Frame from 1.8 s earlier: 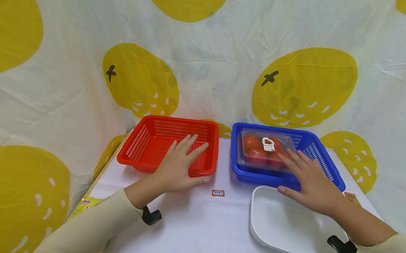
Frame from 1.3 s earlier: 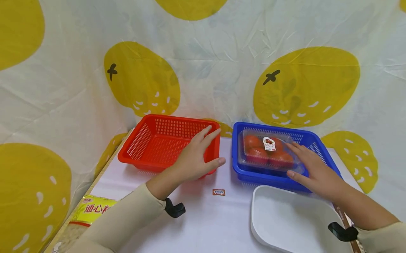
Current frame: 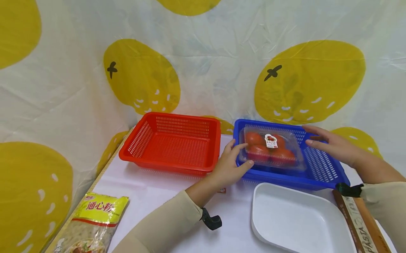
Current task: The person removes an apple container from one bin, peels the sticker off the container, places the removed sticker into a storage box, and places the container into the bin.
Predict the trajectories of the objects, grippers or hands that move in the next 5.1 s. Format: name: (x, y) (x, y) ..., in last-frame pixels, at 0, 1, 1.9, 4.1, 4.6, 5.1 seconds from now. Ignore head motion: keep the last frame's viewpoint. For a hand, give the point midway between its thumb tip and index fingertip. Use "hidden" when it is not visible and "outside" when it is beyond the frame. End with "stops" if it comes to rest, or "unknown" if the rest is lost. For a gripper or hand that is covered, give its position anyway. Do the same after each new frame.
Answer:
clear plastic container of red fruit: (271, 148) (271, 148) (272, 149) hidden (279, 143) (257, 154)
white sticker with red fruit picture: (271, 141) (271, 141) (271, 142) hidden (279, 132) (258, 144)
left hand: (254, 152) (250, 159) (251, 159) (251, 148) (247, 127) (233, 126)
right hand: (310, 135) (298, 136) (295, 141) unknown

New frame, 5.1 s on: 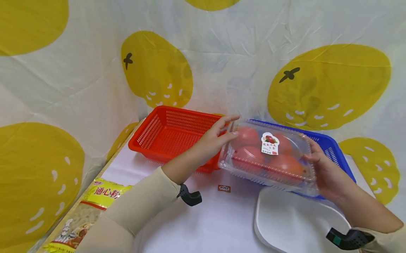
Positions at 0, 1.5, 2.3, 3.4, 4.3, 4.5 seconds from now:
clear plastic container of red fruit: (269, 155) (184, 207) (178, 208) stops
white sticker with red fruit picture: (270, 144) (185, 199) (180, 200) (179, 200) (178, 204) (180, 207)
left hand: (244, 125) (164, 165) (165, 179) (170, 189) stops
right hand: (307, 144) (222, 193) (215, 195) (185, 195) (184, 200) (187, 205)

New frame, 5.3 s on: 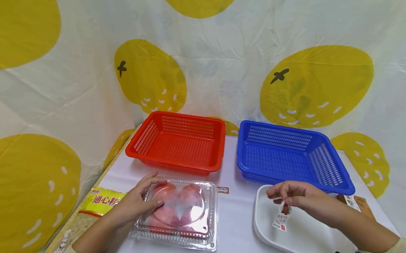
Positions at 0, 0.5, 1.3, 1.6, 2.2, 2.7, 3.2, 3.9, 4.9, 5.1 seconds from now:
clear plastic container of red fruit: (177, 210) (178, 211) (178, 211) (177, 210) (177, 210) (177, 210) (177, 210) (171, 215) (173, 211) (177, 199)
white sticker with red fruit picture: (282, 216) (285, 226) (278, 221) (275, 224) stops
left hand: (168, 193) (168, 193) (168, 192) (158, 177) (137, 146) (136, 141) (142, 145) stops
right hand: (289, 203) (295, 216) (294, 218) (292, 210) (248, 191) (224, 193) (211, 195) (204, 194) (210, 191) (216, 179)

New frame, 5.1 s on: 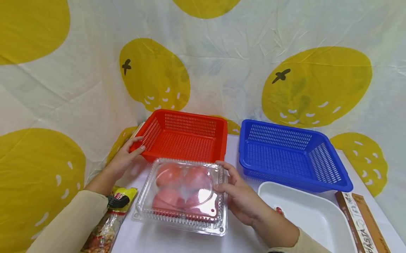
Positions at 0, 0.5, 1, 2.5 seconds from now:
clear plastic container of red fruit: (183, 193) (194, 143) (187, 125) hidden
right hand: (219, 175) (230, 129) (217, 112) unknown

